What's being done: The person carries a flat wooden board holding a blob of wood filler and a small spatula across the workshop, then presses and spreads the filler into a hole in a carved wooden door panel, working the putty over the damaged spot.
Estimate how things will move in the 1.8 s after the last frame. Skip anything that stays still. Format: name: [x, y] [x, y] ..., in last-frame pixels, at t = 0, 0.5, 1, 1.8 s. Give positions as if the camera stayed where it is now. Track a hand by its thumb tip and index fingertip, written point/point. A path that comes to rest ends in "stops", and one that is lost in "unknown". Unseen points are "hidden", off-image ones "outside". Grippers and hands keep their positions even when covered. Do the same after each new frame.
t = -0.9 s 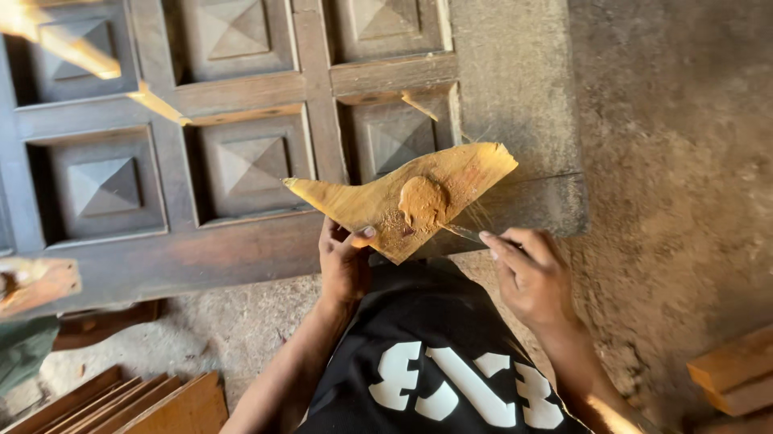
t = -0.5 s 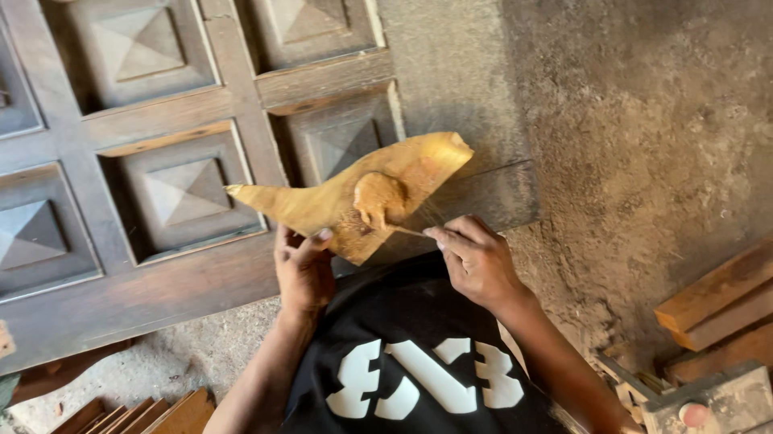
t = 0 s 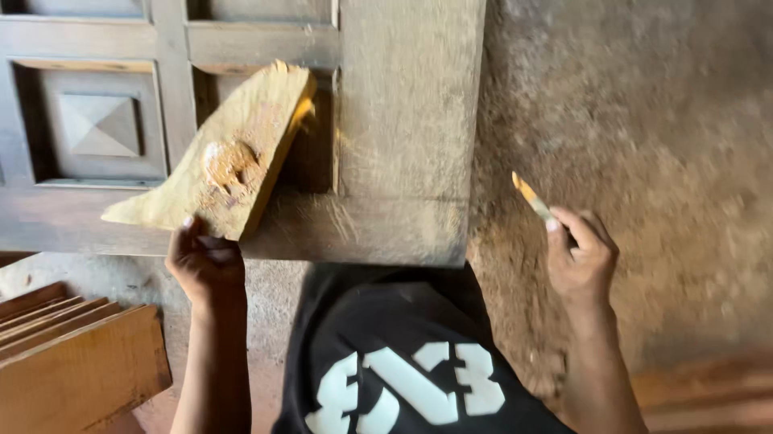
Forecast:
small metal spatula: [536, 203] [605, 166] [507, 194] [483, 206]
left hand: [181, 219]/[189, 220] [383, 219]/[326, 201] [236, 254]/[218, 258] [206, 236]/[233, 231]
right hand: [552, 219]/[553, 208] [627, 180]/[628, 172] [536, 205]/[527, 194] [510, 208]/[494, 201]

